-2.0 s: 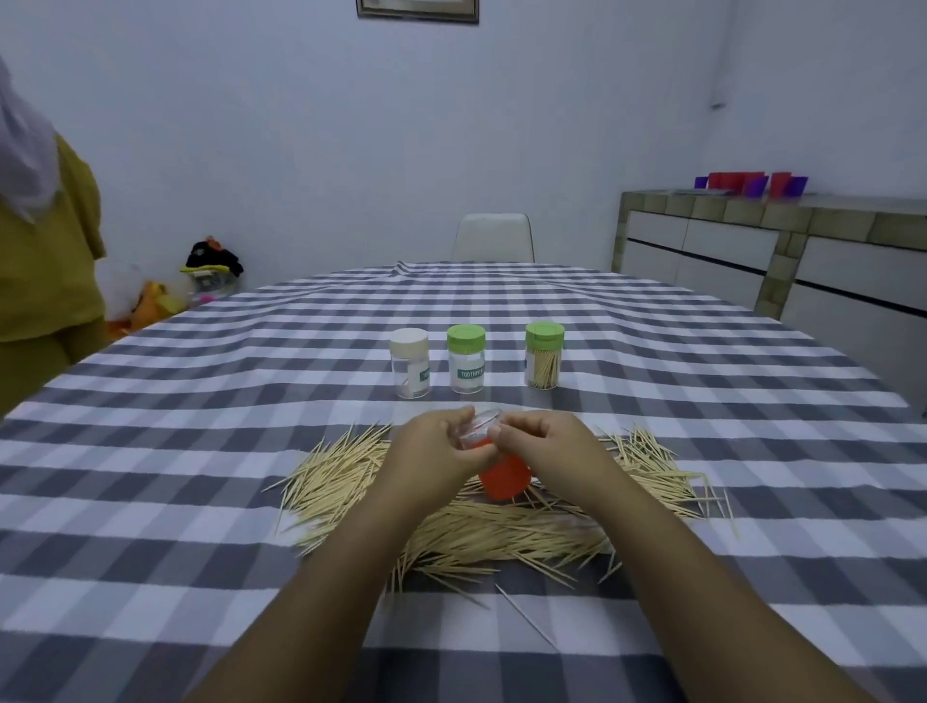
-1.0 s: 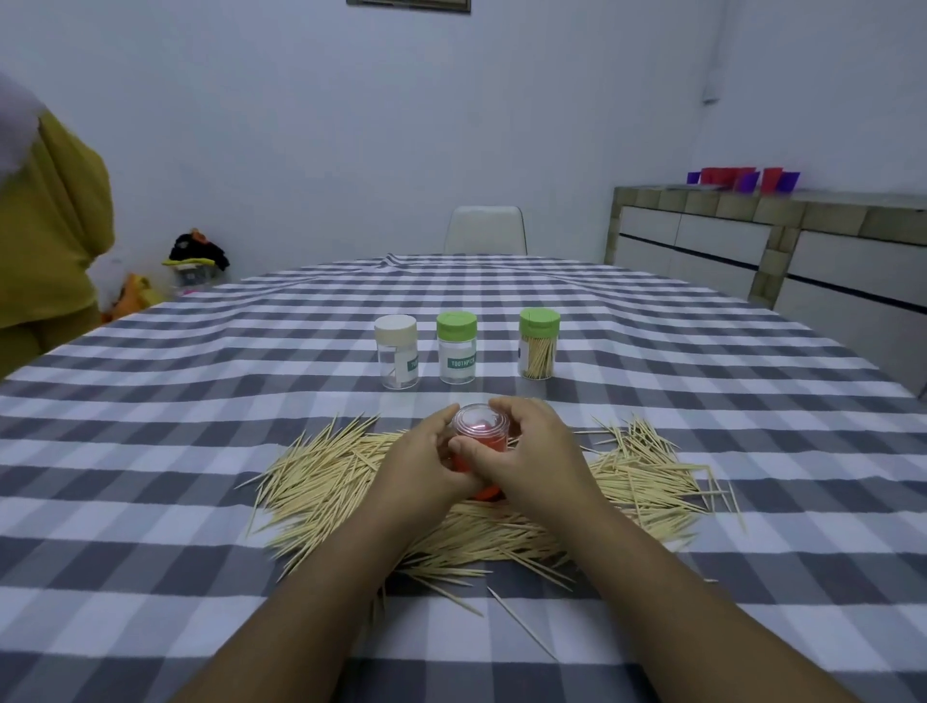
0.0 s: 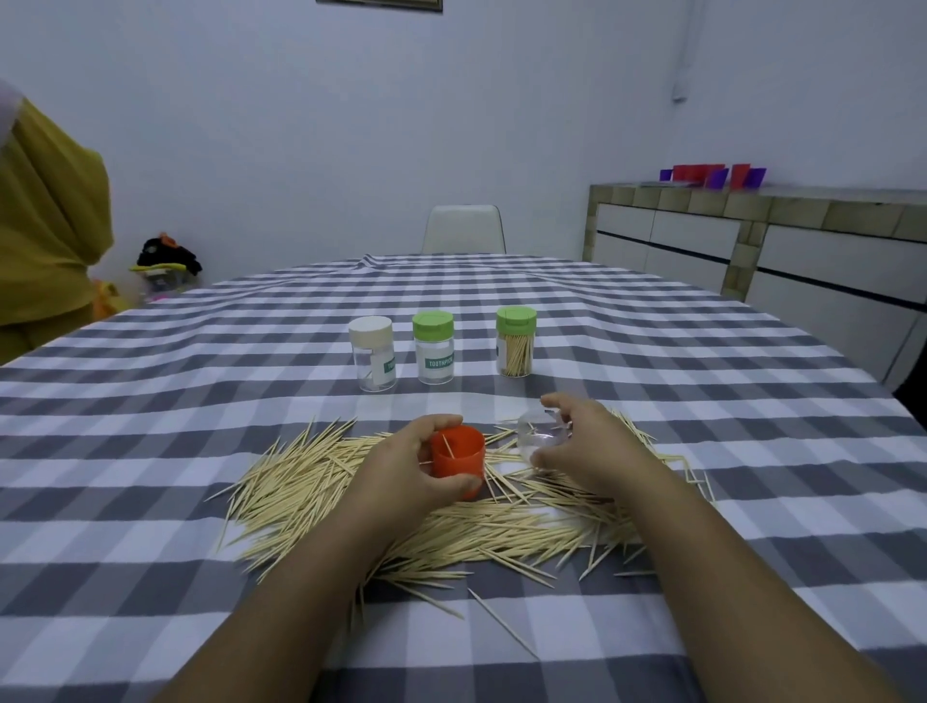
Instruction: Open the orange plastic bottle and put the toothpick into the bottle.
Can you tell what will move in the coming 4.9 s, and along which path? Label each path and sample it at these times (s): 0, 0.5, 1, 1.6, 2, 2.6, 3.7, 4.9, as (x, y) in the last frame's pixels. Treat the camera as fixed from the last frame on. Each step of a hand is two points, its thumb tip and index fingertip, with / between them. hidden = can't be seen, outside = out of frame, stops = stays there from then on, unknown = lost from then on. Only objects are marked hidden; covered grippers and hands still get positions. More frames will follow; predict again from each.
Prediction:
orange plastic bottle: (458, 461) (423, 466) stops
bunch of wooden toothpicks: hidden hidden hidden (466, 451) (481, 392) (467, 380) (432, 450) (430, 450)
left hand: (479, 479)/(462, 409) (444, 487)/(428, 415) (443, 483)/(426, 413) (447, 484)/(426, 413) (452, 485)/(432, 411) (457, 487)/(434, 408) (455, 486)/(434, 410) (444, 485)/(433, 413)
right hand: (526, 453)/(537, 390) (453, 545)/(441, 502) (448, 506)/(428, 488) (499, 451)/(486, 465) (475, 391)/(457, 403) (458, 380)/(438, 388) (473, 425)/(451, 410) (500, 490)/(489, 496)

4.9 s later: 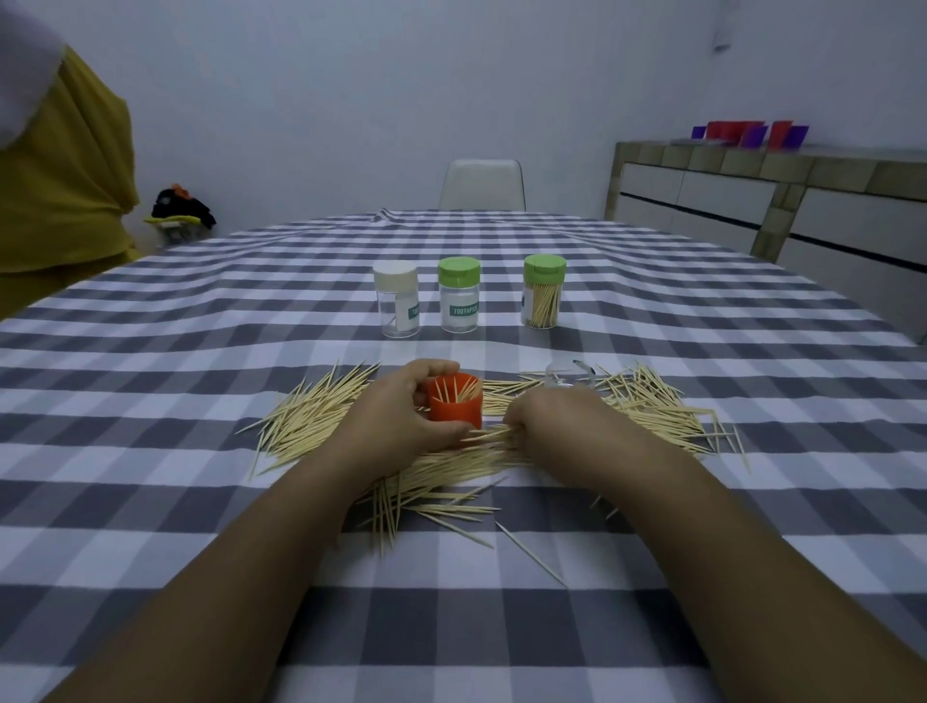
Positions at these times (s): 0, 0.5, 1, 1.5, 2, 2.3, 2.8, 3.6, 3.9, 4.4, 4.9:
bunch of wooden toothpicks: (500, 432) (519, 370) (520, 322) (472, 390) hidden hidden hidden hidden hidden hidden hidden
bunch of wooden toothpicks: hidden hidden hidden hidden hidden hidden (547, 432) (529, 373) (525, 342) (474, 383) hidden
right hand: (526, 433)/(514, 439) (518, 364)/(501, 379) (501, 327)/(481, 331) (481, 348)/(472, 333) (542, 408)/(516, 401) (581, 480)/(558, 418) (571, 430)/(566, 430) (528, 377)/(522, 399) (512, 339)/(500, 347) (481, 337)/(471, 327) (470, 362)/(461, 346)

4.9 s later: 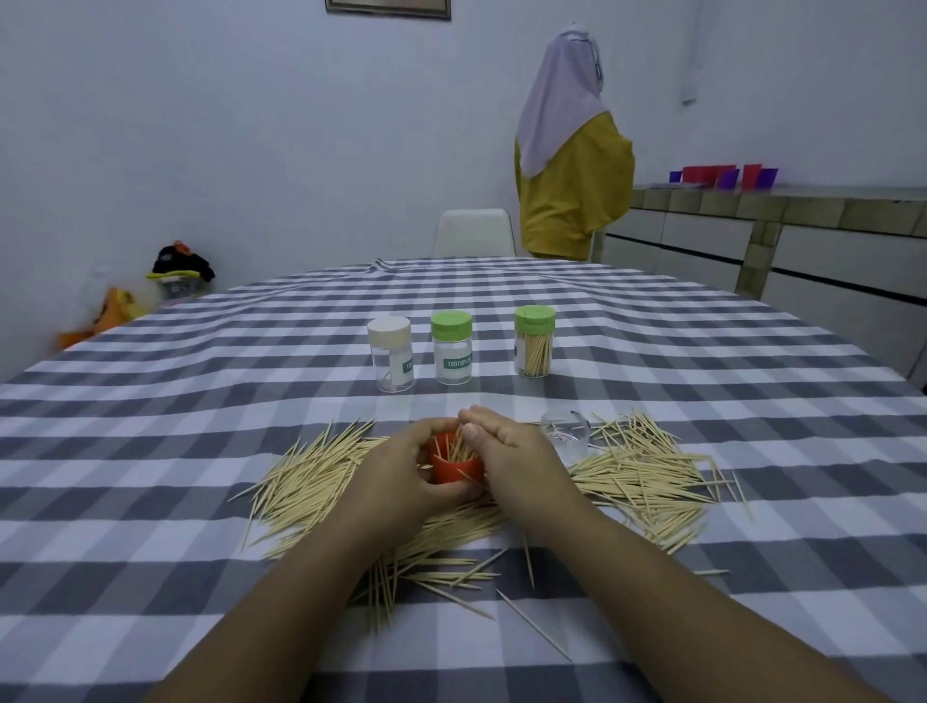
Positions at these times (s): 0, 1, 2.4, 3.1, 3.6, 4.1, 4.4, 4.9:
bunch of wooden toothpicks: hidden (587, 475) (523, 385) (470, 443) hidden hidden hidden hidden
right hand: (464, 420)/(455, 402) (615, 472)/(586, 466) (525, 368)/(514, 365) (482, 407)/(468, 390) (479, 408)/(462, 402) (633, 477)/(578, 456) (633, 523)/(618, 485) (611, 489)/(619, 486)

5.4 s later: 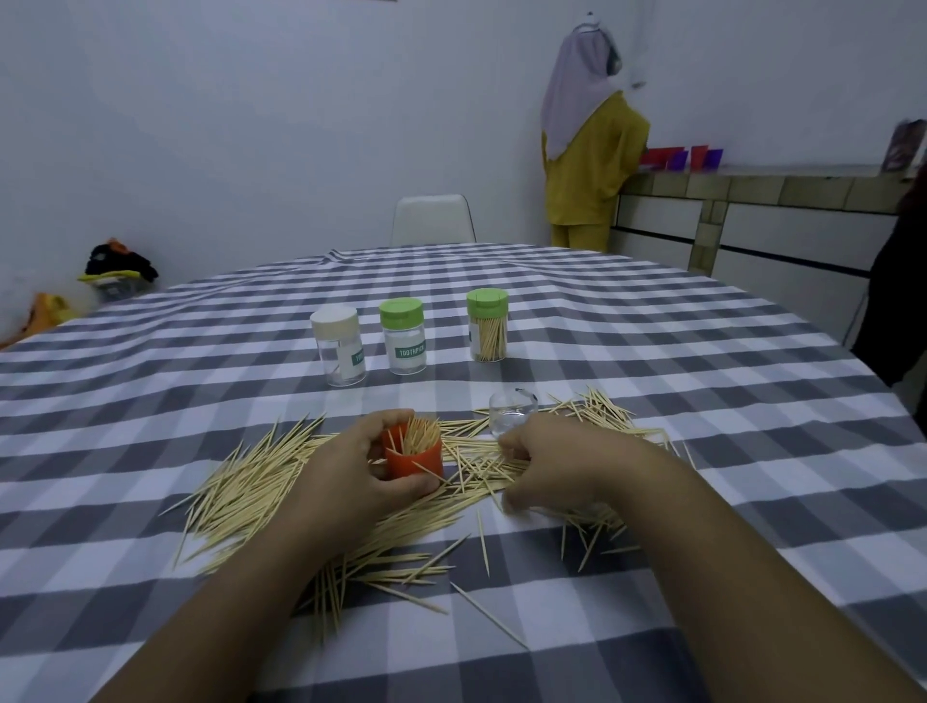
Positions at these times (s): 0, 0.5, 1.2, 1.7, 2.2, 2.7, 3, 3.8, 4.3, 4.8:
bunch of wooden toothpicks: hidden hidden hidden (479, 462) (482, 417) (481, 419) (475, 385) (448, 395) (426, 419) (418, 417)
left hand: (438, 476)/(413, 396) (442, 477)/(415, 397) (441, 477)/(415, 397) (440, 477)/(414, 397) (440, 478)/(416, 399) (438, 478)/(414, 399) (440, 478)/(416, 399) (444, 480)/(418, 402) (444, 482)/(424, 413) (442, 478)/(425, 423)
right hand: (508, 494)/(512, 480) (508, 465)/(482, 448) (491, 467)/(486, 456) (504, 451)/(487, 444) (499, 427)/(475, 423) (490, 416)/(479, 429) (481, 392)/(464, 399) (439, 382)/(427, 385) (423, 405)/(418, 390) (417, 411)/(419, 352)

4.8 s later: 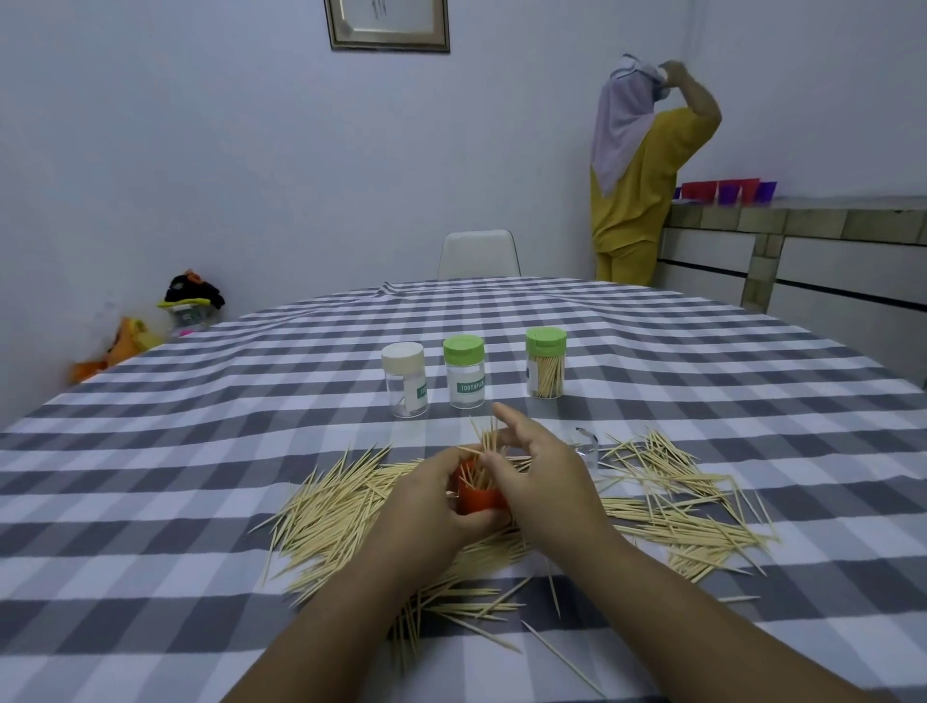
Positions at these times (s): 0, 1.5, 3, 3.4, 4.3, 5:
orange plastic bottle: (481, 494) (483, 493) (482, 492) (482, 492) (467, 486) (461, 487)
left hand: (508, 514)/(493, 459) (508, 513)/(479, 432) (508, 515)/(491, 433) (507, 515)/(474, 426) (491, 509)/(464, 430) (481, 510)/(461, 434)
right hand: (486, 446)/(487, 390) (519, 433)/(504, 430) (491, 436)/(477, 381) (506, 422)/(482, 399) (512, 537)/(494, 498) (473, 549)/(452, 534)

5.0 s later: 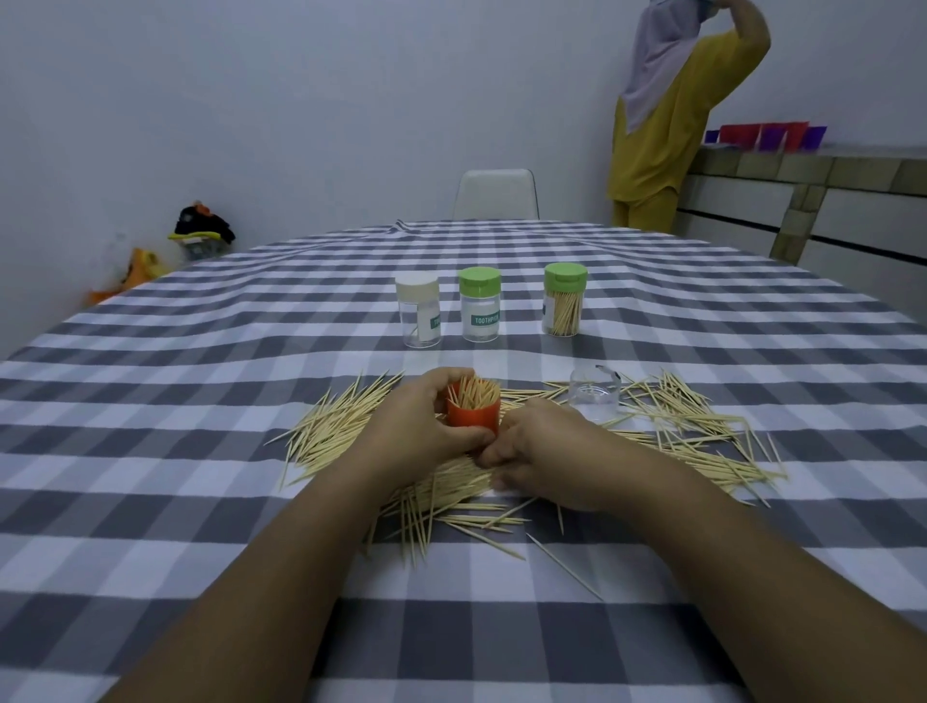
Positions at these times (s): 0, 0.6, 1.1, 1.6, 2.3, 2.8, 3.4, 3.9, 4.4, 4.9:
orange plastic bottle: (472, 413) (472, 415) (478, 415) (498, 421) (497, 420) (496, 419) (484, 415) stops
bunch of wooden toothpicks: (478, 473) (513, 452) (542, 362) (552, 330) (511, 386) (501, 397) hidden hidden hidden hidden
left hand: (491, 435)/(474, 363) (496, 437)/(473, 365) (502, 434)/(478, 361) (519, 444)/(501, 370) (519, 446)/(508, 373) (519, 446)/(513, 381) (507, 436)/(485, 362) stops
right hand: (482, 470)/(462, 456) (522, 459)/(535, 468) (536, 360)/(520, 368) (543, 332)/(529, 330) (524, 355)/(513, 333) (510, 360)/(506, 338) (551, 347)/(536, 332) (511, 412)/(523, 363) (515, 407)/(501, 363) (519, 415)/(503, 411)

